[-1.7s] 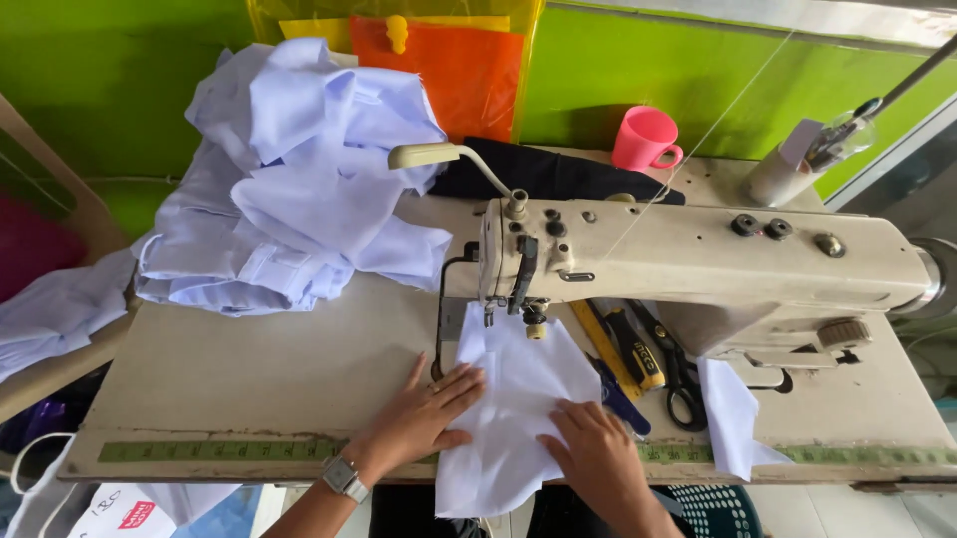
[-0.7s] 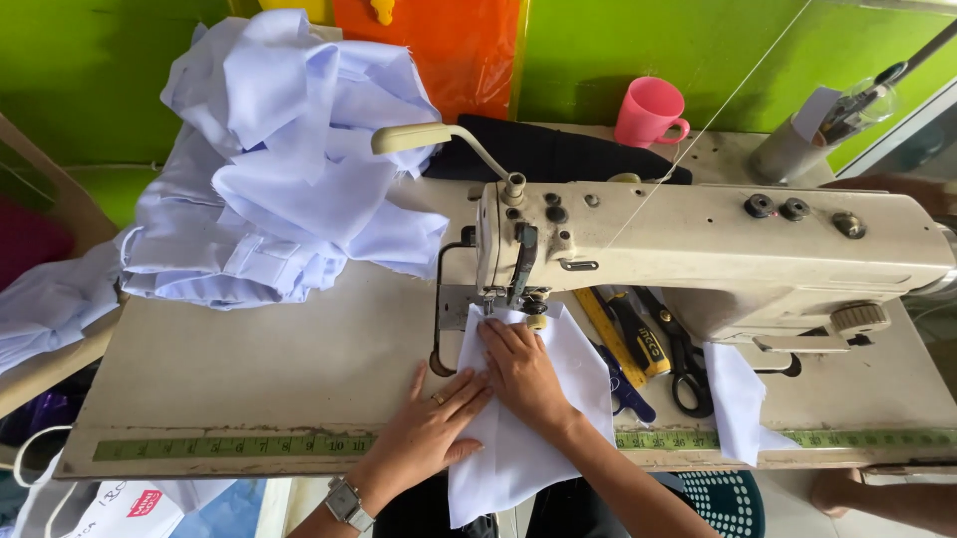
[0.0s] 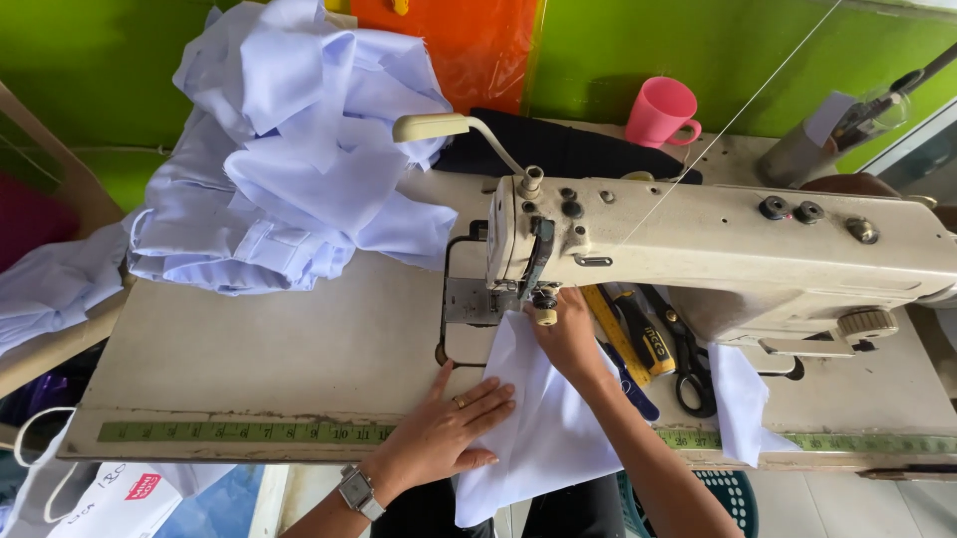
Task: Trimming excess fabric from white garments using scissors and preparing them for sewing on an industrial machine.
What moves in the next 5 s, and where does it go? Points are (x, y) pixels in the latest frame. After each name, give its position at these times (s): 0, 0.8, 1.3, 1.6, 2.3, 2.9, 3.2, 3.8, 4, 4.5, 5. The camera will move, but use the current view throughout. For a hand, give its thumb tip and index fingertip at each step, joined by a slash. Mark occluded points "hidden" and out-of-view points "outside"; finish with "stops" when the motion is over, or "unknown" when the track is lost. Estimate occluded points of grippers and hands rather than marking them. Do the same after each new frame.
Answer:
white fabric panel: (535, 415) (531, 413) (535, 409) (540, 398) (538, 404) (542, 403) (543, 400) (543, 398) (545, 400) (534, 397) (544, 396)
right hand: (527, 304)/(548, 313) (506, 310)/(508, 303) (506, 301)/(504, 319) (574, 266)/(580, 270) (582, 309)/(576, 321) (513, 309)/(510, 302) (563, 315)/(571, 315) (574, 322)/(578, 323) (585, 342)/(588, 342) (568, 299)/(569, 297) (579, 289)/(578, 281)

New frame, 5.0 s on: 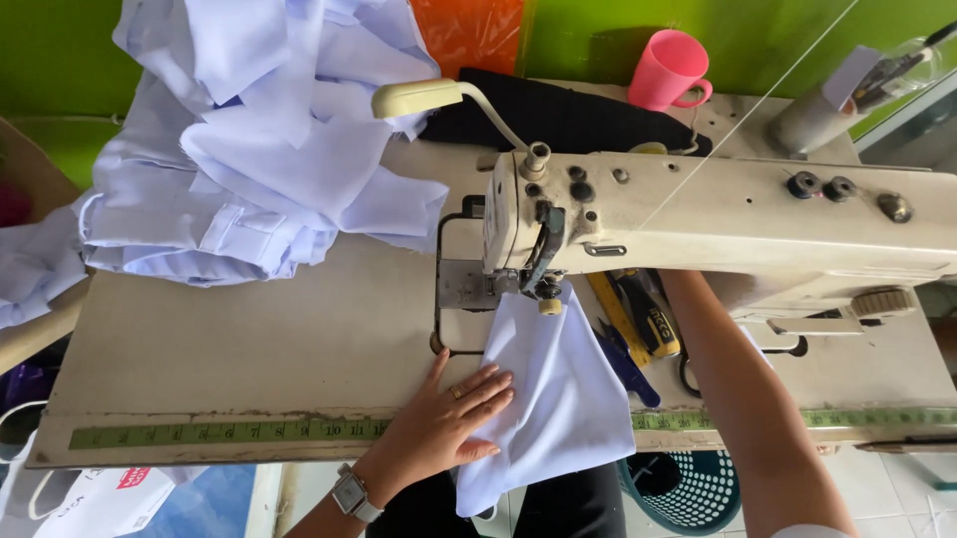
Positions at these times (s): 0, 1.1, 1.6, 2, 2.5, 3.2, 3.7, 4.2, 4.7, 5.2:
white fabric panel: (544, 398) (556, 406) (552, 384) (554, 379) (552, 373) (560, 365) stops
left hand: (496, 447)/(514, 394) (520, 438)/(526, 383) (517, 402)/(516, 350) (517, 397)/(516, 344) (520, 387)/(516, 338) (522, 388)/(514, 326) (525, 412)/(512, 316) (529, 421)/(515, 320) (529, 417)/(522, 322) (500, 361)/(493, 333)
right hand: (580, 277)/(578, 268) (524, 331)/(502, 309) (514, 288)/(513, 290) (542, 343)/(533, 322) (549, 331)/(551, 320) (720, 434)/(742, 388) (533, 335)/(520, 328) (521, 357)/(511, 333) stops

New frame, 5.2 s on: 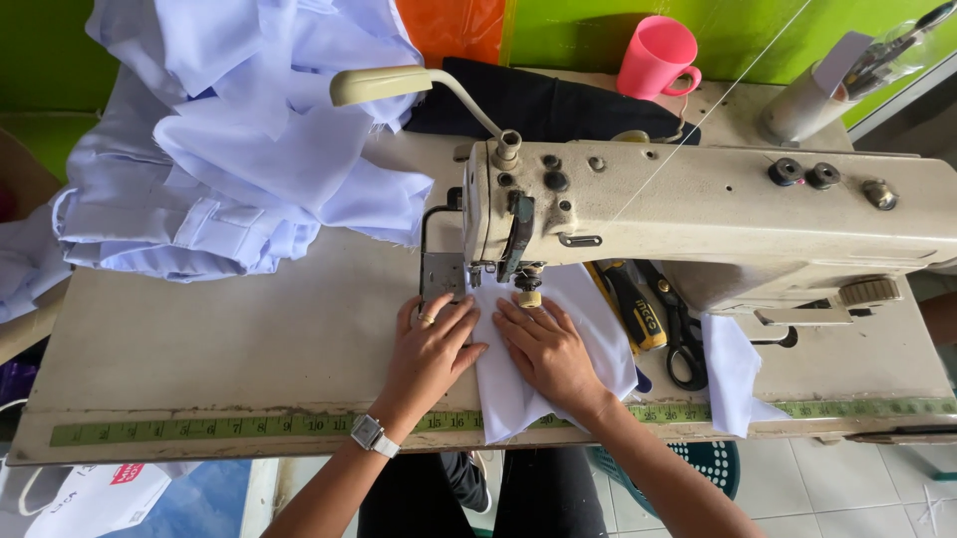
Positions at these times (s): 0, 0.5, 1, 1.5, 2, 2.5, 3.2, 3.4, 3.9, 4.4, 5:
white fabric panel: (544, 350) (546, 345) (545, 344) (544, 344) (547, 347) (546, 343) (544, 345) (545, 345) (546, 351) (512, 387) (517, 390)
left hand: (484, 343)/(477, 315) (489, 355)/(474, 311) (487, 351)/(474, 305) (486, 351)/(468, 300) (489, 352)/(471, 299) (485, 347)/(469, 295) (484, 351)/(476, 310) (484, 359)/(478, 313) (483, 366)/(478, 318) (441, 379)/(455, 358) (446, 396)/(453, 366)
right hand: (507, 336)/(494, 316) (491, 331)/(475, 304) (496, 323)/(481, 302) (495, 324)/(481, 302) (496, 324)/(484, 302) (494, 320)/(482, 299) (493, 323)/(479, 299) (495, 325)/(483, 302) (497, 329)/(485, 305) (502, 370)/(489, 353) (524, 356)/(517, 342)

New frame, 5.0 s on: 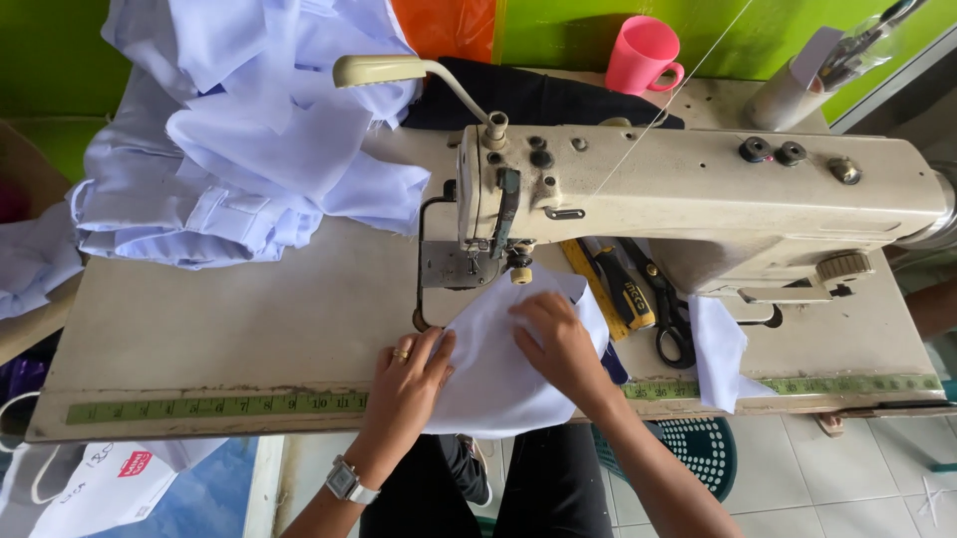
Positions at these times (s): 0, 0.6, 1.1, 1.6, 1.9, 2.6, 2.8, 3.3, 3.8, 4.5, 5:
white fabric panel: (511, 359) (505, 360) (499, 360) (498, 356) (505, 348) (494, 359) (498, 365) (501, 359) (492, 354) (496, 357) (483, 356)
left hand: (445, 367)/(451, 336) (442, 366)/(446, 335) (438, 365)/(439, 335) (442, 366)/(441, 334) (439, 360)/(438, 332) (424, 346)/(422, 349) (427, 342)/(423, 342) (430, 338)/(429, 337) (427, 352)/(434, 346) (419, 359)/(428, 347) (383, 378)/(391, 362)
right hand: (518, 327)/(511, 313) (482, 284)/(476, 279) (487, 295)/(472, 277) (519, 261)/(523, 275) (525, 223)/(526, 229) (509, 340)/(494, 328) (479, 323)/(497, 307) (481, 316)/(501, 293) (556, 321)/(563, 299) (477, 299)/(484, 301) (479, 309)/(487, 311)

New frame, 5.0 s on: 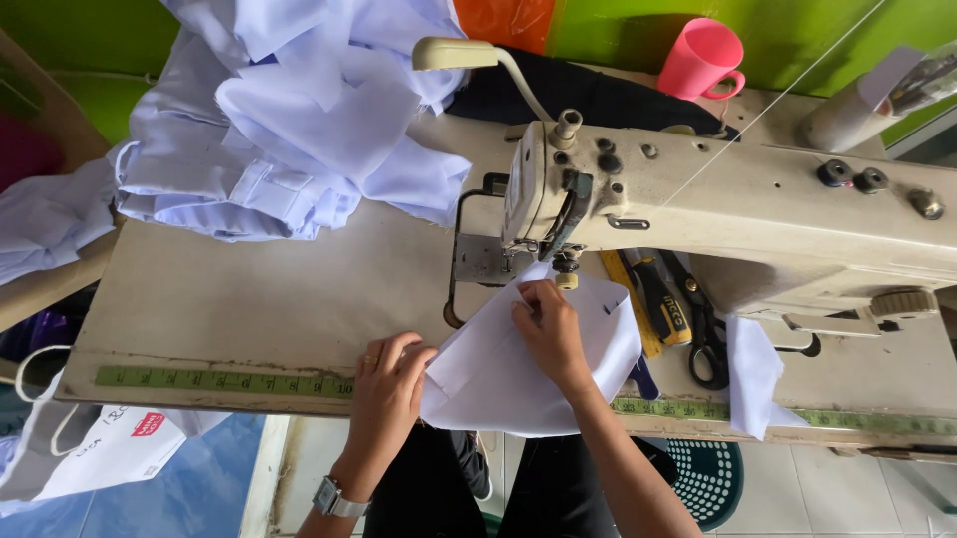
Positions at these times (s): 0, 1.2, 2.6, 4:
left hand: (418, 370)/(429, 354) (413, 372)/(421, 358) (414, 379)/(423, 374) (396, 362)/(417, 330)
right hand: (519, 309)/(527, 311) (518, 310)/(525, 314) (515, 309)/(520, 310) (561, 294)/(522, 291)

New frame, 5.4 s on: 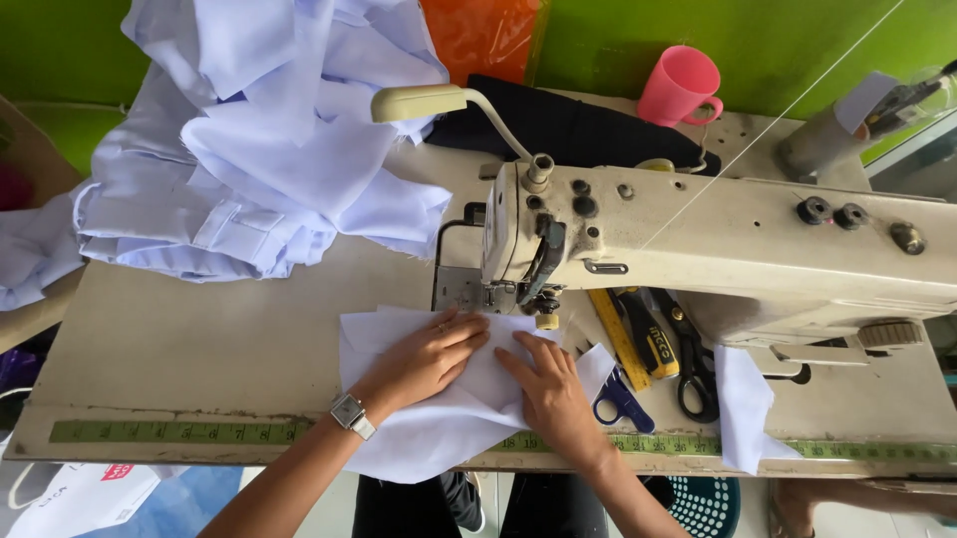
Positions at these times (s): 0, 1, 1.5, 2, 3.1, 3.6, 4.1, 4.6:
right hand: (529, 378)/(499, 353) (525, 381)/(500, 353) (510, 378)/(487, 355) (511, 384)/(480, 351) (537, 345)/(508, 316) (529, 334)/(500, 310) (531, 333)/(508, 303) (533, 333)/(511, 304)

